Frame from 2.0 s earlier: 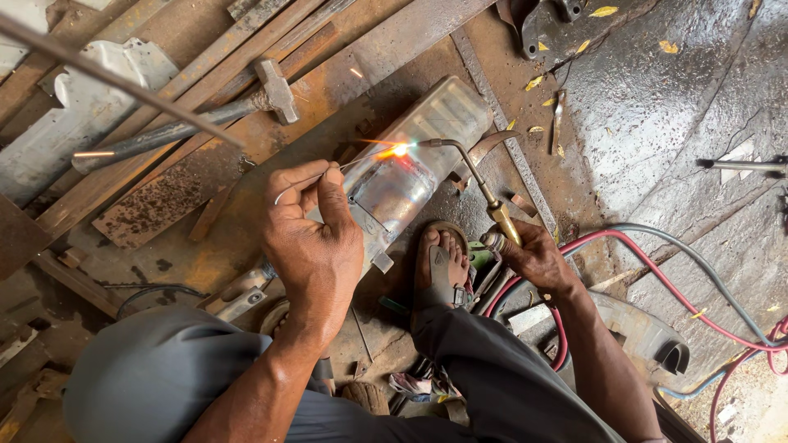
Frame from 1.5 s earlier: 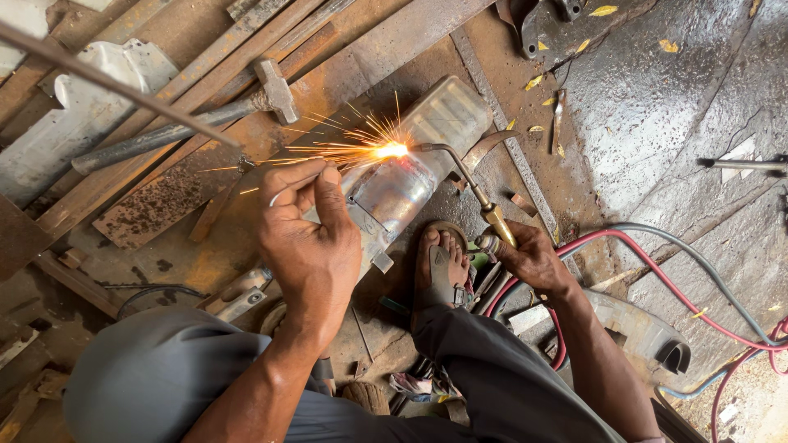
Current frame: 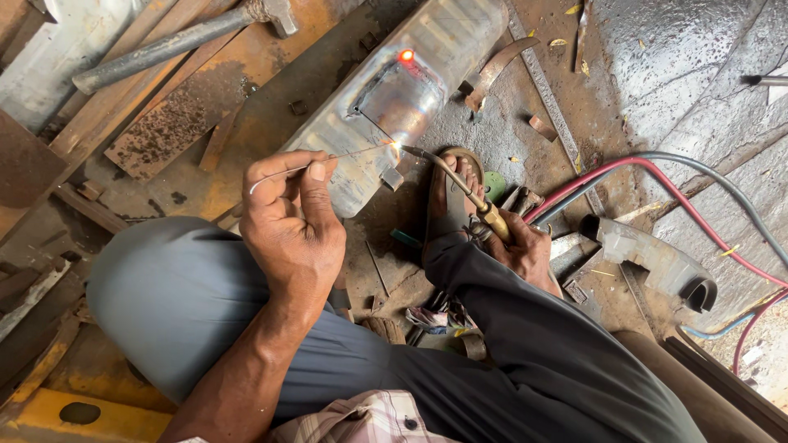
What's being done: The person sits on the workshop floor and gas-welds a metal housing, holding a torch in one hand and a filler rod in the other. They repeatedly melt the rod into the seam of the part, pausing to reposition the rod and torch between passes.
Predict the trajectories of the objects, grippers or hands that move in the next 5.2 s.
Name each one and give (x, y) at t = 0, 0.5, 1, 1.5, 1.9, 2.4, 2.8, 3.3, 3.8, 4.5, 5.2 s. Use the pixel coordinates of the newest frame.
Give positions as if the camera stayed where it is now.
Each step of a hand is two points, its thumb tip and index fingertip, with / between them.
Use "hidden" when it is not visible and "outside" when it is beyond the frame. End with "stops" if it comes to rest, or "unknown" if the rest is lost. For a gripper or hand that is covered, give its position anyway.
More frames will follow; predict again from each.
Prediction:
right hand: (485, 229)/(492, 210) (489, 228)/(493, 208) (489, 229)/(494, 210) (491, 229)/(496, 212) (490, 233)/(496, 212) (491, 233)/(496, 215) (486, 232)/(490, 213) (488, 234)/(492, 213) (487, 234)/(490, 214) (485, 234)/(487, 215) (500, 248)/(505, 227)

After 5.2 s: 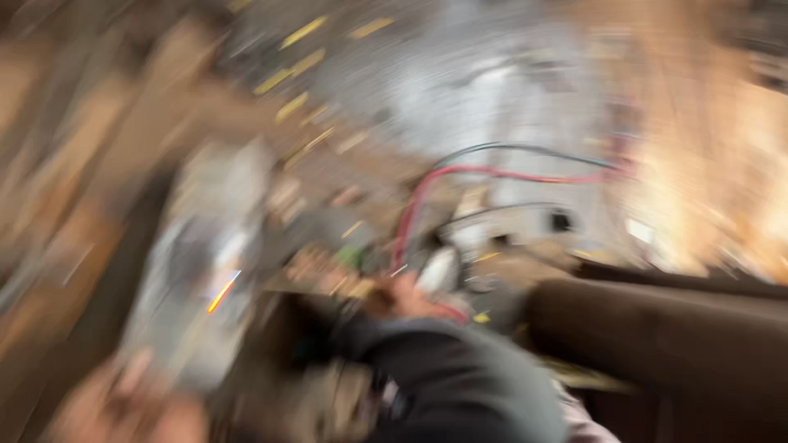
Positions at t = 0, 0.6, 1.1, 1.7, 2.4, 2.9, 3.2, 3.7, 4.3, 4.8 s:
right hand: (369, 294)/(361, 277) (349, 295)/(345, 280) stops

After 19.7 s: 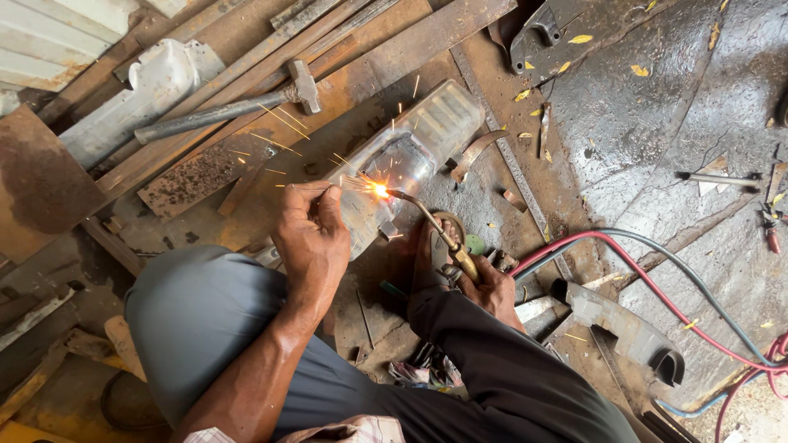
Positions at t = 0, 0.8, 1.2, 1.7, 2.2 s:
brass gas welding torch: (457, 250) (457, 250) (457, 249) (456, 248) (560, 266)
left hand: (337, 189)/(328, 188) (337, 193)/(331, 192) (338, 194)/(332, 193) (338, 194)/(332, 194) (331, 198)/(310, 186)
right hand: (459, 273)/(463, 257) (461, 274)/(463, 255) (460, 272)/(463, 253) (460, 272)/(462, 254) (534, 284)/(539, 274)

